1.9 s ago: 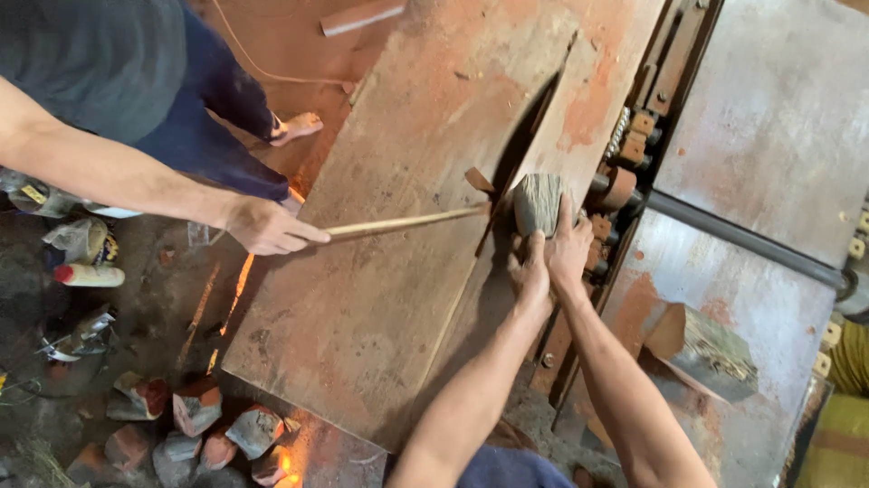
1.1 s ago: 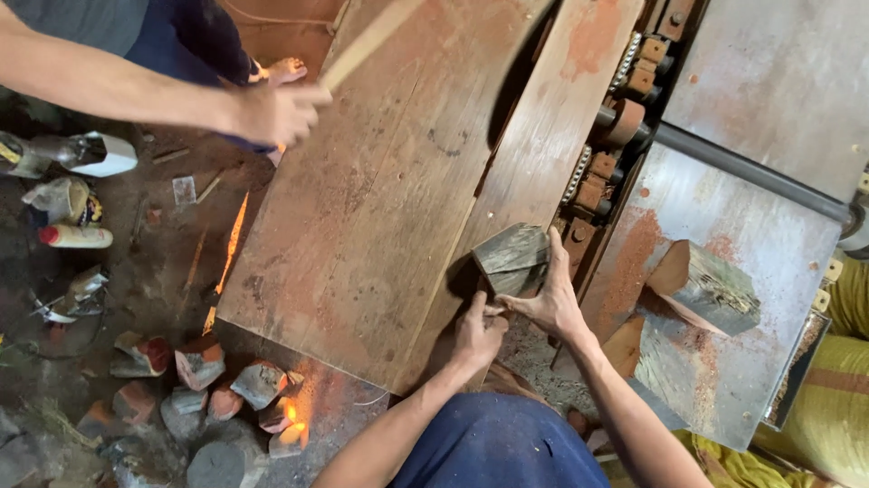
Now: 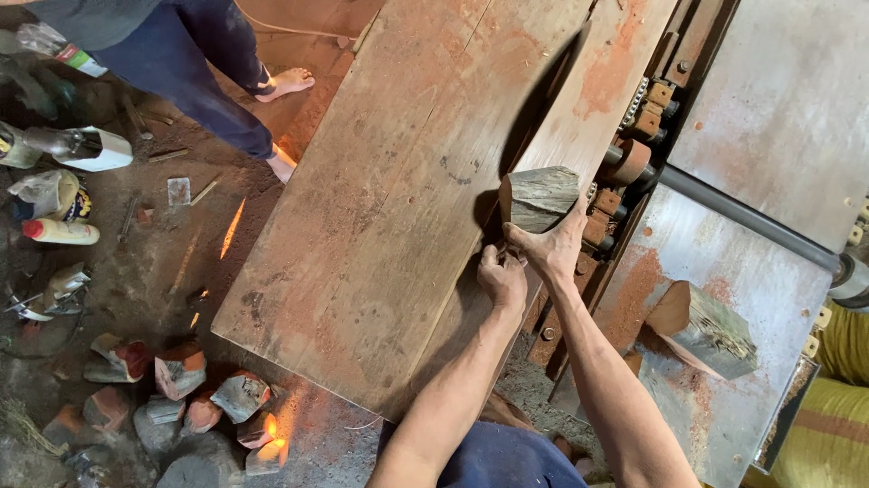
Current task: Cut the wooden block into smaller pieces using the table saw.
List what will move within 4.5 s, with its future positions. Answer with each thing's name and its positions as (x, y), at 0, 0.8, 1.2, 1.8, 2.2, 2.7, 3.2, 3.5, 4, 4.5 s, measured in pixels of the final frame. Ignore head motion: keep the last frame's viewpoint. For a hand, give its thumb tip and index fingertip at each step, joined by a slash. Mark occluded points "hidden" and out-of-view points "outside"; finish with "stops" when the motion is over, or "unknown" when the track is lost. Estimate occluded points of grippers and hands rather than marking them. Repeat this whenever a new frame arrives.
gray bark-covered faceted wooden block: (540, 198) (539, 193) (541, 189) (544, 185) (545, 183) (547, 180) (549, 177) (550, 175) (551, 171) (554, 167)
left hand: (508, 256)/(509, 248) (507, 250)/(509, 240) (509, 249)/(512, 239) (508, 247)/(514, 237) (512, 246)/(518, 232) (510, 241)/(517, 230) (511, 233)/(518, 226) (513, 228)/(520, 223) (518, 222)/(525, 220) (520, 218)/(525, 216)
right hand: (507, 227)/(586, 187) (503, 219)/(585, 185) (505, 218)/(587, 181) (507, 216)/(586, 181) (507, 213)/(587, 178) (511, 210)/(592, 173) (514, 206)/(591, 172) (514, 202)/(591, 168) (516, 196)/(593, 164) (520, 194)/(598, 157)

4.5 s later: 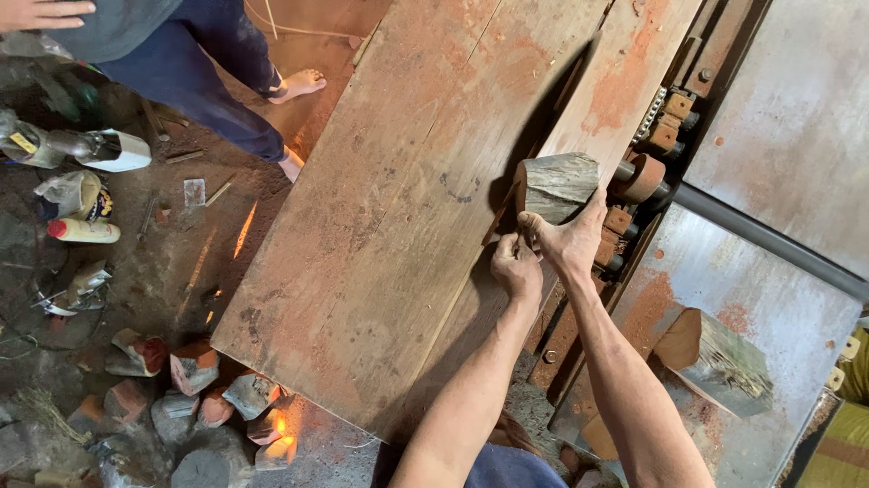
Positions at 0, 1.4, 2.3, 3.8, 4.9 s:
gray bark-covered faceted wooden block: (557, 186) (566, 173) (579, 168) (525, 252) (536, 221)
left hand: (521, 237)/(527, 234) (527, 224)/(531, 219) (544, 241)/(543, 216) (525, 276)/(538, 294) (539, 238)/(546, 265)
right hand: (519, 214)/(603, 178) (529, 200)/(615, 163) (540, 196)/(627, 159) (527, 253)/(553, 233) (540, 218)/(561, 199)

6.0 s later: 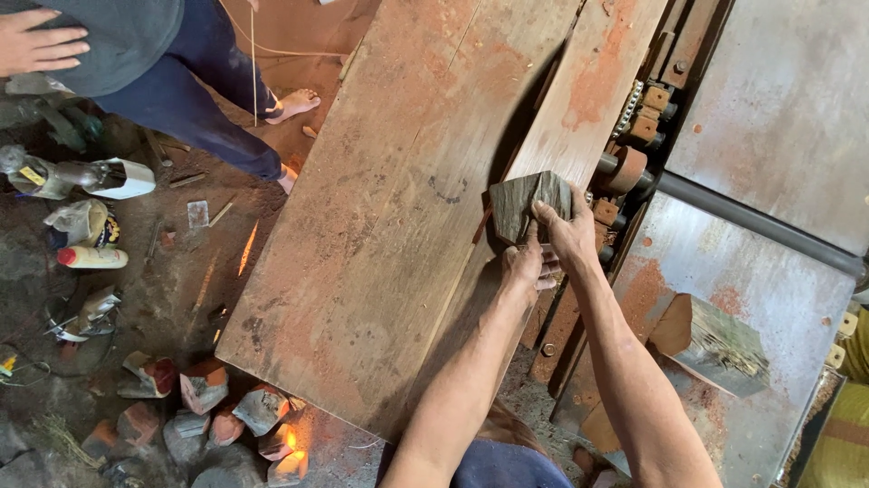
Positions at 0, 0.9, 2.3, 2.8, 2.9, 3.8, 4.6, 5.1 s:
gray bark-covered faceted wooden block: (530, 206) (534, 200) (397, 443) outside outside outside outside outside
left hand: (535, 220)/(543, 252) (539, 214)/(545, 246) (424, 450)/(414, 419) outside outside outside (346, 461)/(376, 443) (135, 405)/(149, 414)
right hand: (532, 202)/(555, 182) (538, 194)/(559, 177) (400, 471)/(409, 426) outside outside (169, 479)/(175, 460) outside/(458, 452) (269, 465)/(275, 445)

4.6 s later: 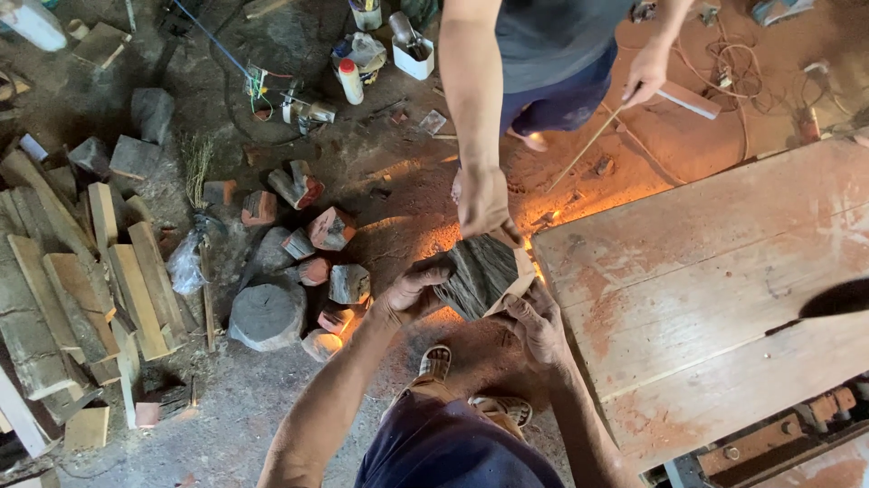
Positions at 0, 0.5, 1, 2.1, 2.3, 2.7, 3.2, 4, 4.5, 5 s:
gray bark-covered faceted wooden block: (482, 275) (114, 249) (114, 249) (114, 249) (114, 249) (114, 249) (114, 249) hidden hidden hidden
greenish angular wooden block with rough bark: (657, 154) (657, 154) (657, 154) (524, 184) (503, 179) (502, 145) (504, 122) (502, 111) (500, 110) (499, 102)
left hand: (451, 270)/(466, 259) (251, 301)/(264, 310) (397, 410)/(397, 417) (527, 264)/(524, 268) (517, 224)/(517, 234) (492, 164)/(506, 177) (493, 134)/(505, 145) (490, 129)/(507, 135) (491, 128)/(505, 135) (496, 116)/(507, 127)
right hand: (511, 302)/(524, 274) (381, 322)/(379, 310) (559, 291)/(554, 280) (527, 219)/(549, 153) (497, 204)/(534, 141) (489, 167)/(547, 110) (491, 147)/(545, 87) (489, 134)/(543, 72) (493, 127)/(527, 71) (492, 121)/(526, 66)

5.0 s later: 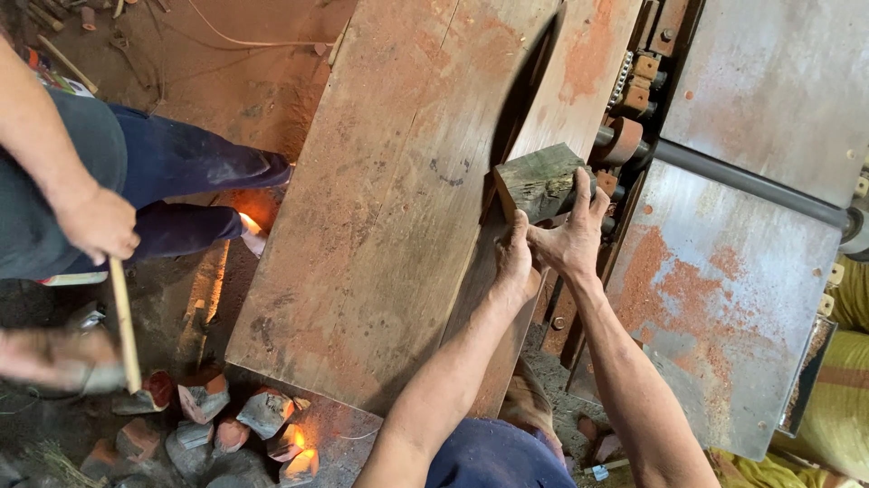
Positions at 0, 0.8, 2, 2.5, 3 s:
greenish angular wooden block with rough bark: (539, 182) (551, 165) (529, 245) (536, 199) (537, 189)
left hand: (525, 209)/(539, 217) (531, 192)/(543, 204) (518, 269)/(527, 282) (522, 231)/(543, 250) (523, 221)/(544, 241)
right hand: (515, 224)/(580, 167) (520, 207)/(585, 156) (524, 259)/(566, 219) (530, 212)/(568, 177) (535, 202)/(573, 168)

